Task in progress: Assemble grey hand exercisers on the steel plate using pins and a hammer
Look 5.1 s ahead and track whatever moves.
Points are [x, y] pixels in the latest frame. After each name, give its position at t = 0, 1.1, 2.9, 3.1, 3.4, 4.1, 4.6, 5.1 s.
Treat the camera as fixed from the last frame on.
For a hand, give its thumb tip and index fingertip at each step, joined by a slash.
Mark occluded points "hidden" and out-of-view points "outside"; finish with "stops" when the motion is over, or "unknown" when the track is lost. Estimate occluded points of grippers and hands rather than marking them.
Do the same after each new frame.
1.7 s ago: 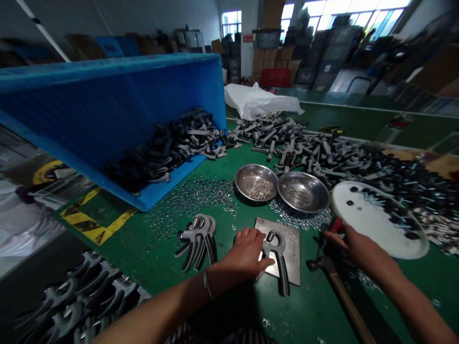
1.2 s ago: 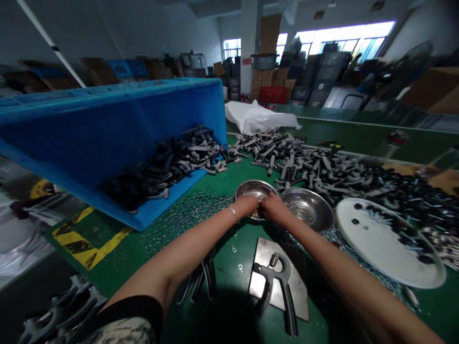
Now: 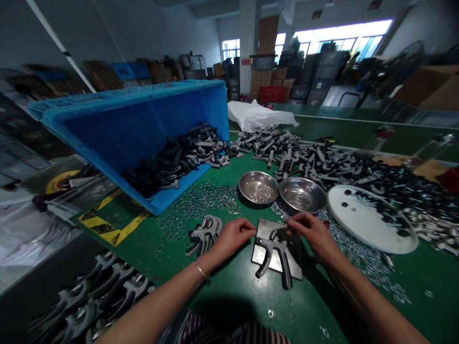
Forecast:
wooden-handled claw hammer: [327, 264] [327, 264] [327, 264] [327, 264] [327, 264] [337, 273] [320, 253] [345, 276]
left hand: [257, 231]/[257, 231] [271, 256]/[278, 245] unknown
right hand: [287, 218]/[289, 221] [297, 257]/[299, 265] [296, 262]/[277, 245] [297, 261]/[277, 245] [296, 259]/[275, 245] [343, 296]/[338, 288] [322, 257]/[311, 270] [283, 257]/[288, 235]

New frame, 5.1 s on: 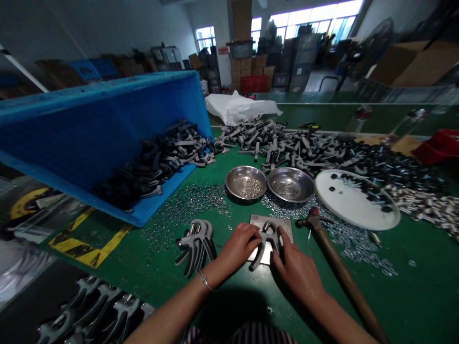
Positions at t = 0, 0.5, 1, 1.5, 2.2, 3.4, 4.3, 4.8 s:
grey hand exerciser: [268, 239] [265, 244] [270, 243] stops
wooden-handled claw hammer: [337, 263] [337, 263] [337, 263] [328, 246] [324, 261] [315, 277] [316, 279] [321, 260]
left hand: [261, 238]/[261, 240] [257, 236]/[256, 239] [272, 241]/[268, 242] [268, 256]/[273, 244] [266, 253]/[270, 243] [265, 253]/[271, 241] [266, 251]/[273, 242] [258, 248]/[263, 244]
right hand: [276, 251]/[279, 228] [277, 256]/[278, 235] [277, 255]/[278, 234] [327, 260]/[329, 254] [333, 281]/[322, 257] [327, 303]/[313, 269] [330, 301]/[319, 270] [338, 277]/[328, 252]

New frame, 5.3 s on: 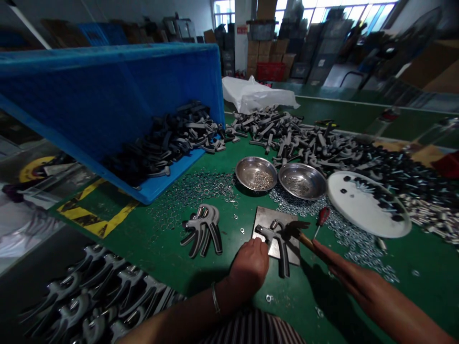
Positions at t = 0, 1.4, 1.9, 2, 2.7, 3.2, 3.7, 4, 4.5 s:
wooden-handled claw hammer: [314, 247] hidden [357, 260] [357, 260] [357, 260] [357, 260] [357, 260] [357, 260] [376, 259]
red-handled screwdriver: [321, 220] [321, 220] [322, 214] [326, 213] [301, 225] [284, 216] [311, 214] [308, 235] [309, 239]
left hand: [266, 255]/[264, 254] [243, 211]/[245, 212] [244, 210]/[246, 211] [249, 214]/[249, 214] [272, 244]/[272, 243] [272, 244]/[272, 244] [274, 242]/[274, 243] [282, 234]/[280, 234] [280, 238]/[281, 234]

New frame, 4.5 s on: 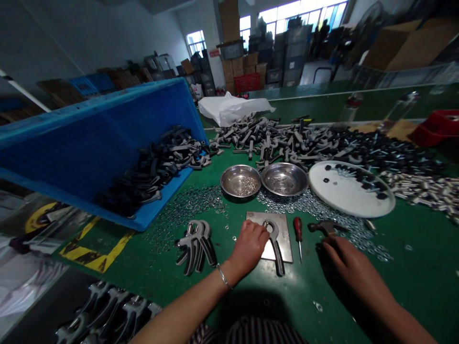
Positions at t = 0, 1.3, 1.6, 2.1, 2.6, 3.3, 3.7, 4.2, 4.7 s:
grey hand exerciser: [273, 239] [273, 246] [272, 239] [271, 240] [257, 229] [246, 243] [245, 250] [257, 257] [262, 259]
wooden-handled claw hammer: [334, 242] [287, 242] [304, 244] [339, 248] stops
left hand: [268, 239]/[269, 235] [264, 247]/[259, 236] [271, 250]/[262, 240] [281, 251]/[258, 222] [260, 241]/[254, 220] [229, 246]/[237, 236] [232, 246]/[239, 242] [241, 252]/[254, 245] unknown
right hand: [325, 247]/[322, 245] [296, 253]/[298, 256] [310, 248]/[311, 257] [320, 239]/[316, 233] [279, 220]/[275, 221] [262, 209]/[265, 204] [266, 203]/[266, 203] [264, 226]/[265, 226] [269, 242]/[259, 237]

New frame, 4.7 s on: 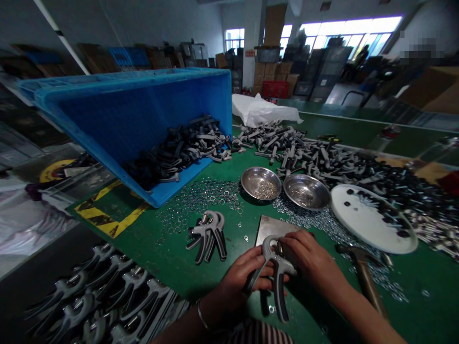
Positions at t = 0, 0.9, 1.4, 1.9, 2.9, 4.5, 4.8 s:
grey hand exerciser: [274, 266] [273, 240] [276, 242] [273, 244] stops
wooden-handled claw hammer: [369, 285] [369, 285] [369, 285] [369, 285] [368, 261] hidden [333, 249]
right hand: [289, 250]/[279, 243] [312, 255]/[307, 250] [309, 251]/[307, 251] [311, 263]/[306, 261] [358, 280]/[354, 272] unknown

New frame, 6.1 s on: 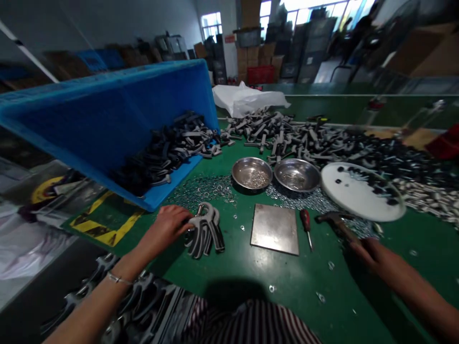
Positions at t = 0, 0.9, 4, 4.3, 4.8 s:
wooden-handled claw hammer: [350, 237] [353, 248] stops
metal spring with black knob: hidden hidden [271, 217] [282, 231] [286, 248]
grey exerciser handle half: hidden hidden [207, 158] [236, 213] [273, 261]
left hand: [193, 222]/[193, 219] [311, 319]/[319, 290] [210, 150]/[210, 149] [240, 215]/[242, 203] [282, 275]/[278, 253]
right hand: [357, 245]/[355, 244] [384, 239]/[380, 236] [276, 216]/[273, 217] [287, 228]/[285, 226] [282, 252]/[280, 246]

